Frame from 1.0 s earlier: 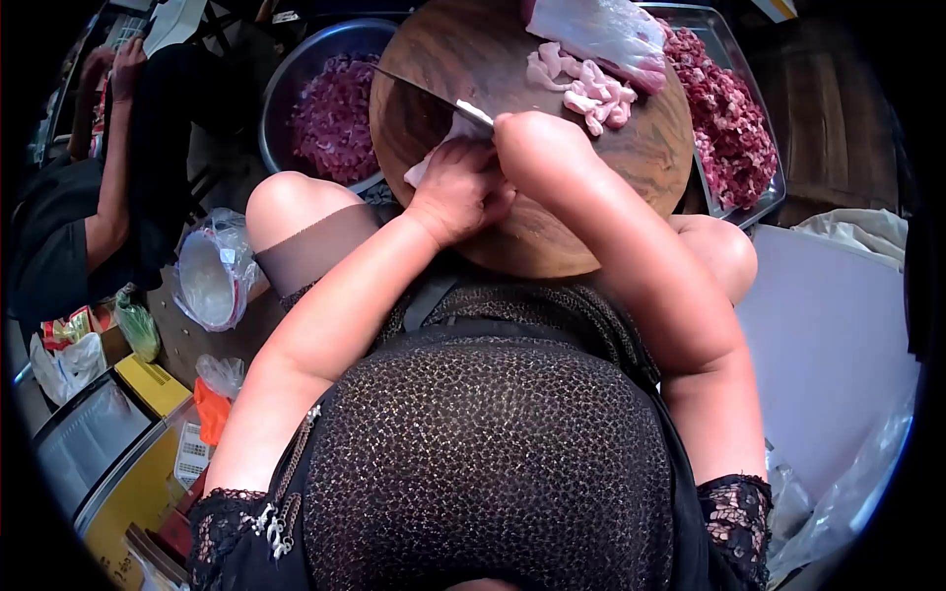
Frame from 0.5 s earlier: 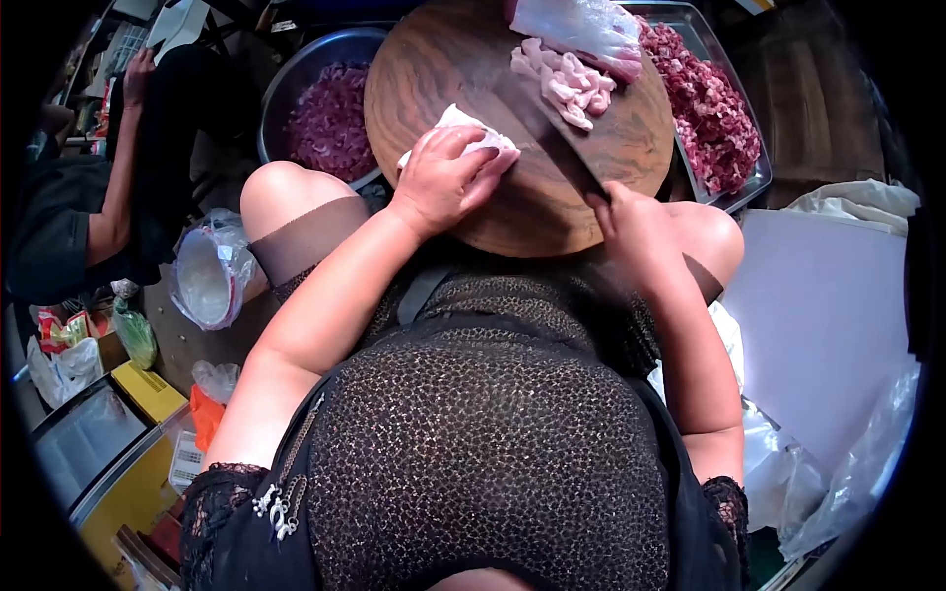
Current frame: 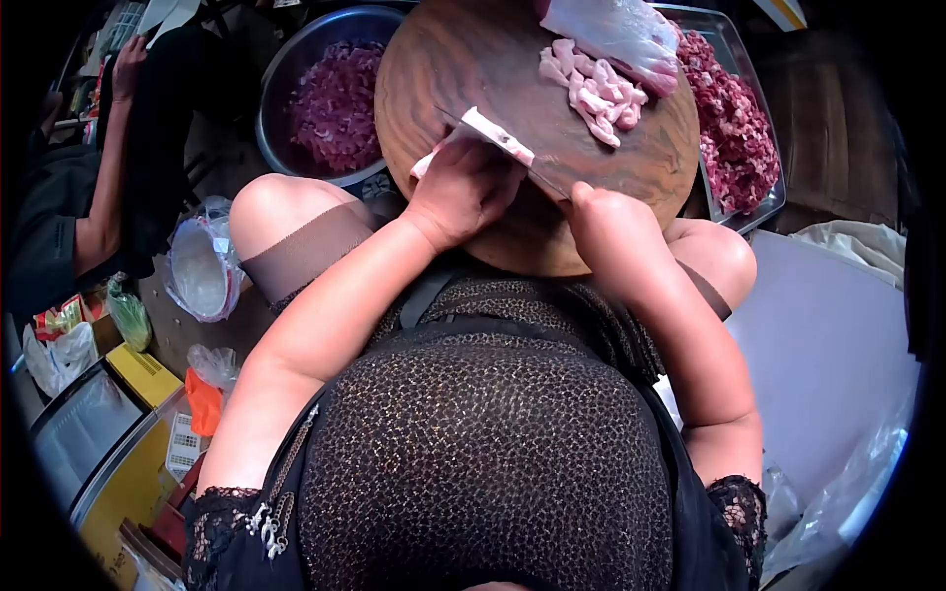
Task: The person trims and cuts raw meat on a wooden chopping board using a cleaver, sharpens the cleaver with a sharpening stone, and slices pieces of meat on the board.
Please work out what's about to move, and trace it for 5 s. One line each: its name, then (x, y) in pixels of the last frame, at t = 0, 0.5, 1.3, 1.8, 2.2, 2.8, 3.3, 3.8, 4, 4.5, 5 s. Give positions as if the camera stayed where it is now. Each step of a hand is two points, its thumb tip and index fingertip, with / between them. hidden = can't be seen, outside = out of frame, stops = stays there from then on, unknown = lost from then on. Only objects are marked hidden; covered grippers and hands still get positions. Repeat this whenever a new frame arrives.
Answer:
steel cleaver: (510, 158) (556, 154) (510, 180) (449, 130) (612, 167) (610, 169) (569, 216) (559, 194) (516, 108) (563, 162) (488, 128)
piece of pale pork fat: (461, 149) (456, 150) (472, 158) (484, 168) (487, 178) (513, 169) (503, 157) (502, 153) (497, 149) (511, 164) (502, 158)
left hand: (508, 186)/(522, 160) (502, 192)/(506, 174) (496, 190)/(504, 163) (491, 191)/(496, 171) (478, 181)/(466, 168) (463, 119)/(462, 88) (534, 205)/(544, 193) (526, 210)/(540, 188) (529, 209)/(541, 188) (502, 194)/(515, 176) (512, 190)/(516, 166)
right hand: (581, 211)/(584, 212) (605, 211)/(613, 214) (575, 235)/(585, 235) (531, 184)/(532, 187) (639, 230)/(647, 233) (639, 234)/(642, 237) (600, 288)/(603, 277) (587, 278)/(590, 280) (555, 193)/(565, 191) (609, 237)/(609, 220) (553, 196)/(555, 194)

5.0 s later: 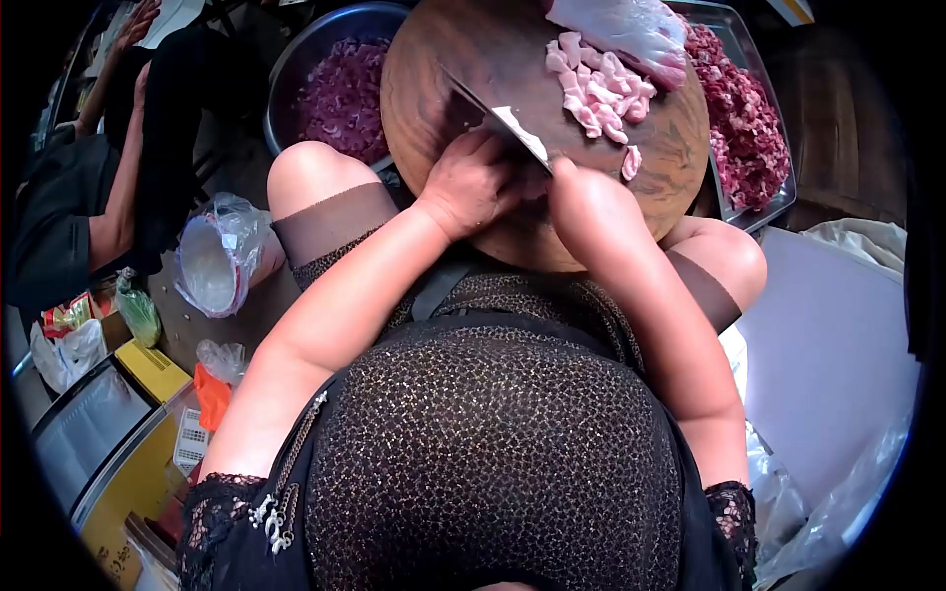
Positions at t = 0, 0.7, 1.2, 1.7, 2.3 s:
steel cleaver: (495, 121) (586, 198) (515, 95) (534, 181) (563, 147)
piece of pale pork fat: (510, 152) (514, 163) (509, 158) (504, 161) (558, 189)
left hand: (520, 184)/(524, 160) (504, 181)/(516, 166) (518, 206)/(528, 193) (506, 193)/(517, 174) (514, 199)/(528, 188)
right hand: (562, 189)/(564, 187) (615, 256)/(620, 249) (575, 156)/(580, 156) (583, 248)/(599, 247) (610, 210)/(622, 212)

